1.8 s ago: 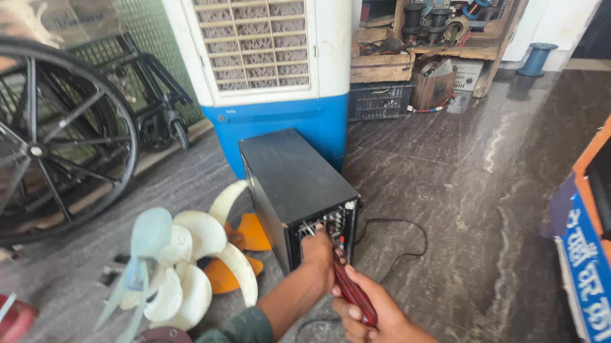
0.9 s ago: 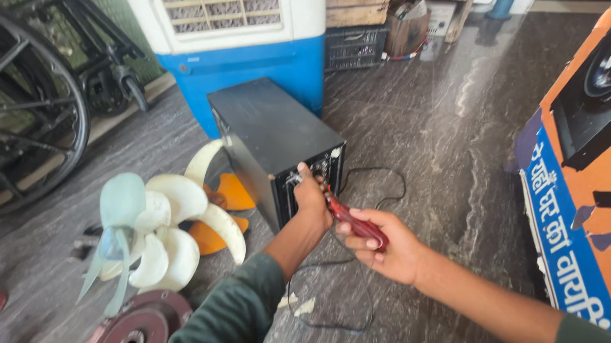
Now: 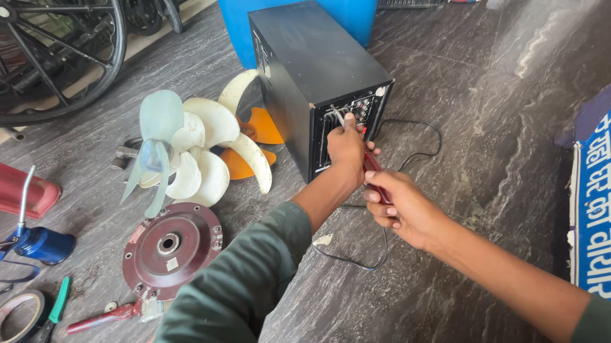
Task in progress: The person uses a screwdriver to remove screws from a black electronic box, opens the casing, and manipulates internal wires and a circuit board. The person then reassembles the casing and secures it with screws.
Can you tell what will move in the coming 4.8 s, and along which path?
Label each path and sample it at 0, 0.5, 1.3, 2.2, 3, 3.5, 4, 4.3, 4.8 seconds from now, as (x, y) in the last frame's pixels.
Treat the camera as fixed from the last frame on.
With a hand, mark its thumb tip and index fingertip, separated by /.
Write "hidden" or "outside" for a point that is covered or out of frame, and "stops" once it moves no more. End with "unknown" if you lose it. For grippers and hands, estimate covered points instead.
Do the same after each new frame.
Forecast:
red-handled screwdriver: (368, 164) (371, 165) (365, 166) (368, 155) (367, 153) (374, 152) (374, 163) (370, 164) (373, 158)
left hand: (348, 116)/(359, 132) (343, 119)/(361, 142) (355, 114)/(356, 137) (351, 116)/(359, 130) (350, 115)/(356, 122) (337, 110)/(355, 113) (337, 108)/(350, 110) (335, 111)/(351, 113) (351, 116)/(368, 122)
right hand: (367, 180)/(367, 181) (378, 181)/(372, 193) (366, 195)/(377, 186) (382, 180)/(389, 173) (372, 177)/(379, 155) (397, 154)/(378, 156) (386, 145)/(365, 170) (377, 160)/(370, 172) (392, 154)/(371, 176)

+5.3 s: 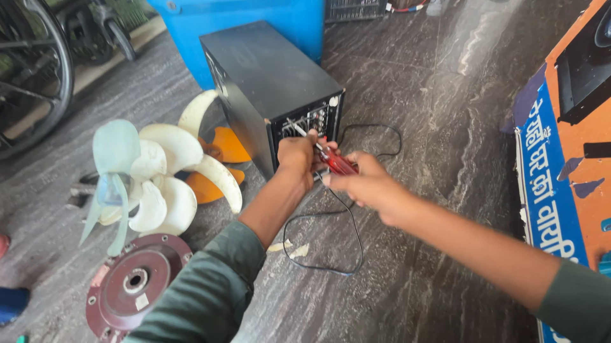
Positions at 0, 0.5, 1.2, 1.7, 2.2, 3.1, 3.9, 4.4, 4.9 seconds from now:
red-handled screwdriver: (329, 158) (333, 153) (327, 167) (324, 170) (333, 171) (357, 182) (379, 180) (372, 155) (367, 150)
left hand: (313, 129)/(323, 140) (315, 126)/(323, 135) (318, 135)/(320, 144) (307, 128)/(325, 134) (305, 134)/(320, 137) (315, 135)/(324, 132) (350, 185)/(349, 195) (328, 114)/(335, 114) (322, 108)/(331, 108)
right hand: (330, 177)/(335, 166) (335, 180)/(347, 169) (315, 189)/(335, 166) (336, 172)/(324, 173) (319, 152)/(314, 173) (343, 166)/(350, 171) (369, 173)/(365, 172) (361, 146)/(357, 150) (356, 142)/(352, 146)

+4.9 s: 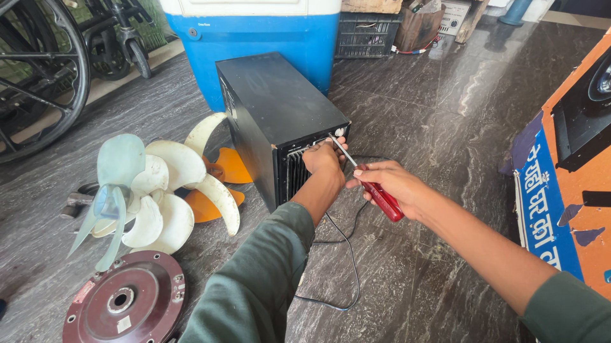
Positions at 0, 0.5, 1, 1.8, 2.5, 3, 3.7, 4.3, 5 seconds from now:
red-handled screwdriver: (368, 182) (370, 181) (371, 179) (367, 169) (362, 172) (374, 172) (376, 163) (362, 178) (371, 178)
left hand: (327, 138)/(336, 138) (330, 138)/(338, 137) (337, 138)/(346, 137) (348, 145)/(356, 139) (337, 159)/(360, 174) (362, 151)/(383, 157) (345, 130)/(357, 134) (332, 133)/(345, 132) (334, 138)/(350, 140)
right hand: (359, 174)/(354, 177) (357, 176)/(356, 180) (353, 166)/(352, 174) (372, 192)/(385, 185) (368, 187)/(366, 188) (395, 174)/(383, 176) (397, 171)/(401, 161) (374, 179)/(373, 174) (389, 181)/(375, 184)

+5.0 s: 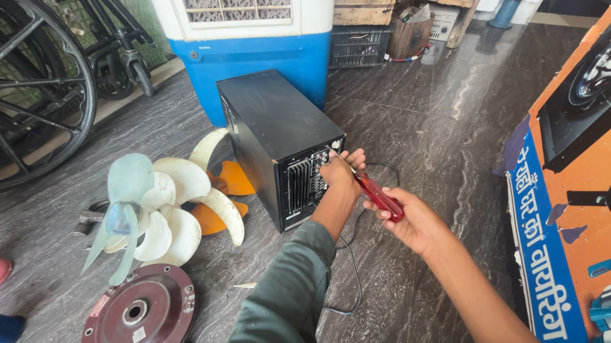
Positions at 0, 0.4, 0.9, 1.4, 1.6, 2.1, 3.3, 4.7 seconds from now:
red-handled screwdriver: (368, 187) (372, 173) (371, 181) (369, 182) (367, 182) (369, 185) (358, 179) (369, 177)
left hand: (331, 149)/(346, 150) (346, 147)/(348, 157) (341, 152)/(350, 154) (339, 154)/(350, 159) (338, 154)/(350, 155) (339, 147)/(354, 148) (338, 139)/(342, 142) (330, 143)/(341, 140)
right hand: (385, 189)/(372, 192) (377, 190)/(389, 158) (377, 195)/(381, 178) (384, 180)/(369, 193) (378, 197)/(377, 190) (381, 187)/(367, 194) (376, 205)/(369, 182) (372, 197)/(374, 186)

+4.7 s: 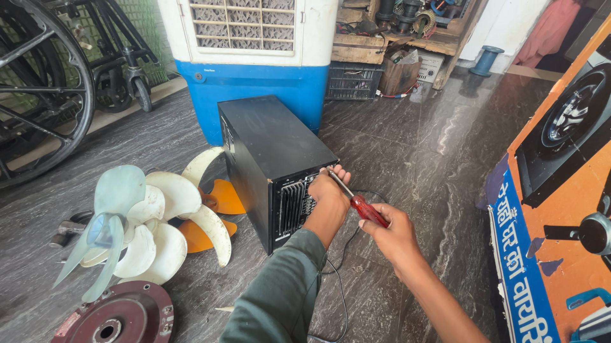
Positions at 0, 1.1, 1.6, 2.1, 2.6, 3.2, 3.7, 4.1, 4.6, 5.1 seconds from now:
red-handled screwdriver: (359, 204) (354, 208) (353, 207) (352, 205) (355, 203) (354, 204) (353, 220) (338, 250) (323, 285) (309, 273)
left hand: (323, 169)/(333, 167) (320, 171)/(327, 171) (319, 168)/(327, 167) (317, 173)/(331, 168) (319, 171)/(329, 168) (323, 176)/(333, 173) (323, 251)/(327, 250) (327, 247)/(327, 245) (296, 250)/(303, 252) (285, 248)/(285, 242)
right hand: (362, 223)/(364, 213) (357, 227)/(361, 216) (357, 225)/(360, 215) (356, 224)/(359, 214) (358, 223)/(361, 212) (357, 224)/(360, 213) (359, 237)/(361, 228) (345, 257)/(348, 251) (326, 304)/(324, 294) (314, 288)/(312, 282)

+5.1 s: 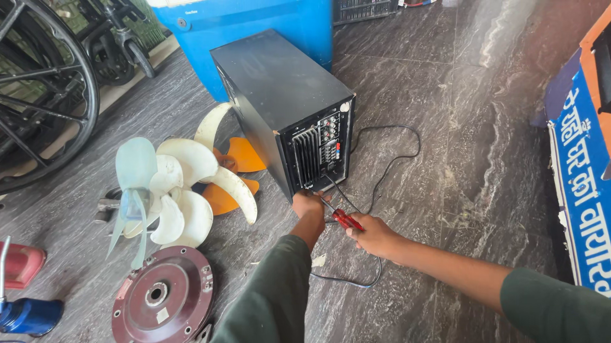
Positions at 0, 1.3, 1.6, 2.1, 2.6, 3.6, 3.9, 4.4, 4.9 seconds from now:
red-handled screwdriver: (341, 217) (340, 223) (342, 226) (345, 221) (343, 228) (342, 231) (339, 234) (347, 232) (336, 240)
left hand: (314, 195)/(313, 190) (316, 196)/(313, 194) (314, 196)/(314, 193) (318, 195)/(323, 194) (323, 200)/(334, 204) (326, 203)/(319, 207) (324, 197)/(332, 202) (327, 198)/(324, 207) (318, 201)/(317, 196)
right hand: (348, 232)/(344, 226) (346, 239)/(347, 229) (348, 229)/(343, 230) (343, 231)/(352, 226) (342, 218)/(340, 227) (331, 238)/(340, 229) (337, 221)/(335, 231) (333, 237)/(339, 234) (329, 233)/(334, 234)

